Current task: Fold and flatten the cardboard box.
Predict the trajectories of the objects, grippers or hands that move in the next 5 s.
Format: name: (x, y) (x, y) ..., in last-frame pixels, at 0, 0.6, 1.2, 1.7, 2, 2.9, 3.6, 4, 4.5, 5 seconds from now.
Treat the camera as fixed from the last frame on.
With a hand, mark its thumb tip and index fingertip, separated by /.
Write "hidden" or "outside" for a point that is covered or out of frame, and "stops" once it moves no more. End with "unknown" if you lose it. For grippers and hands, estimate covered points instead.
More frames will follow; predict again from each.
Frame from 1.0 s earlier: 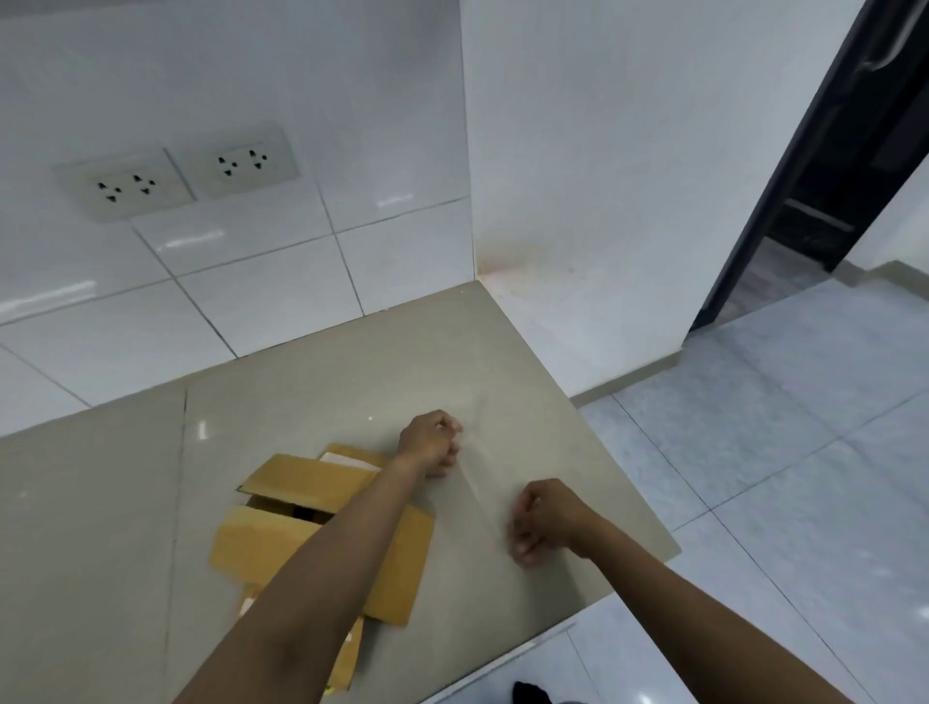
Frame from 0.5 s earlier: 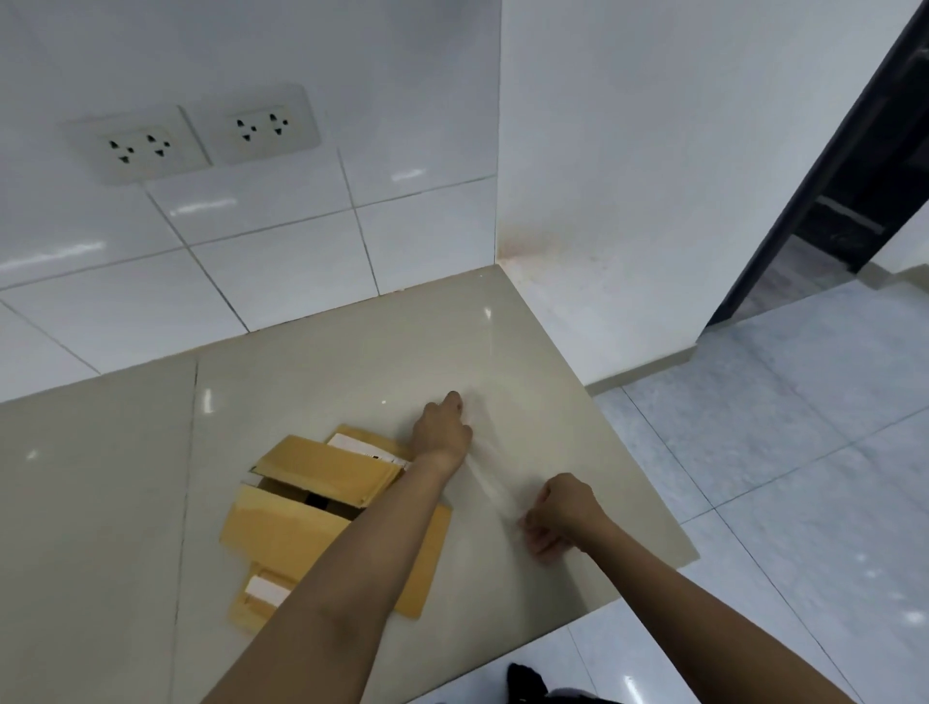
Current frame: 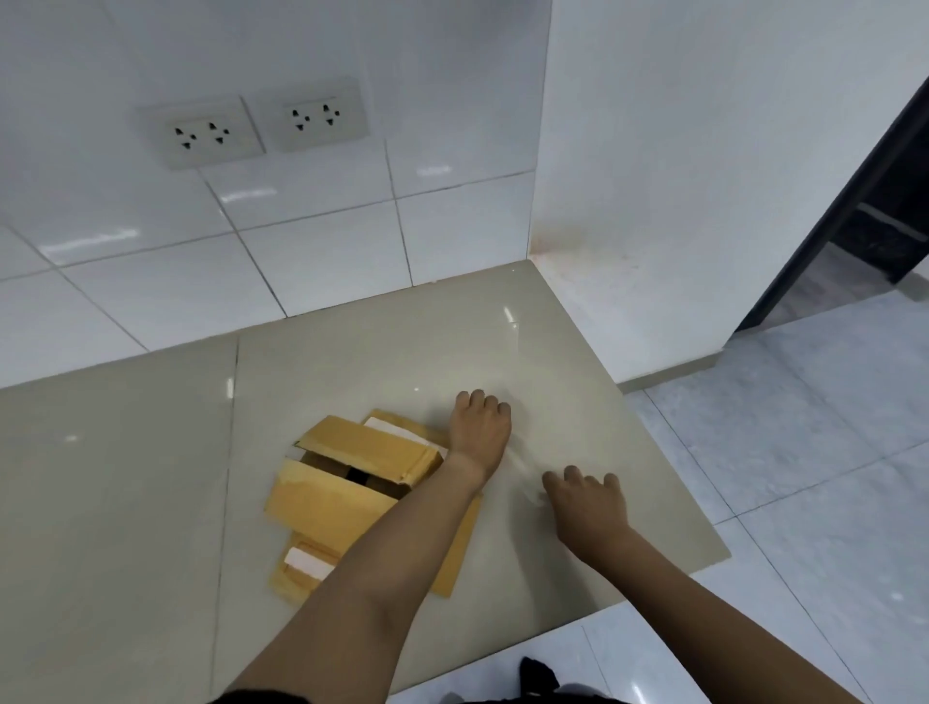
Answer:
brown cardboard box: (363, 496) (380, 516) (380, 510) (390, 504) (396, 510) (409, 502) (414, 517) (386, 417) (392, 442) (403, 478)
left hand: (485, 423)/(489, 414) (326, 401)/(268, 361) (289, 488)/(283, 474) (287, 545)/(298, 533) (334, 506)/(309, 429) (302, 466)/(297, 467) (280, 451)/(331, 493) (230, 374)/(289, 384) (278, 443)/(293, 429) (290, 463)/(281, 439)
right hand: (572, 506)/(559, 492) (370, 479)/(379, 426) (378, 485)/(382, 441) (452, 416)/(452, 415) (388, 447)/(430, 412) (487, 428)/(475, 443) (453, 476)/(472, 526) (437, 392)/(436, 427) (438, 413)/(445, 425) (450, 430)/(490, 404)

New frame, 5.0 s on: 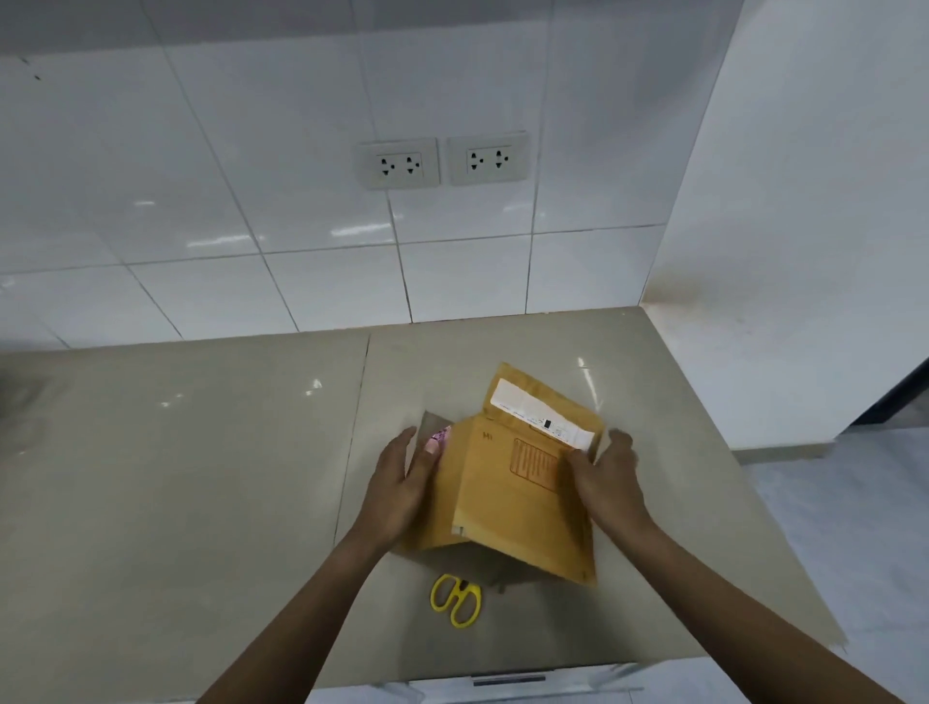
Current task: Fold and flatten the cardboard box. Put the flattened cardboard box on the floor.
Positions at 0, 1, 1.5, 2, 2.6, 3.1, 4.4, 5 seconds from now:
brown cardboard box: (504, 482) (527, 514) (526, 512) (524, 507) (551, 506) (701, 618) outside (864, 513)
left hand: (434, 435)/(419, 418) (513, 532)/(498, 472) (514, 532)/(501, 475) (458, 463)/(437, 475) (464, 473)/(438, 484) (600, 605)/(552, 603) outside (823, 518)/(793, 506)
right hand: (569, 441)/(605, 427) (519, 508)/(532, 468) (519, 507)/(531, 465) (596, 492)/(636, 489) (624, 478)/(648, 470) (769, 577)/(788, 545) outside (908, 500)/(905, 492)

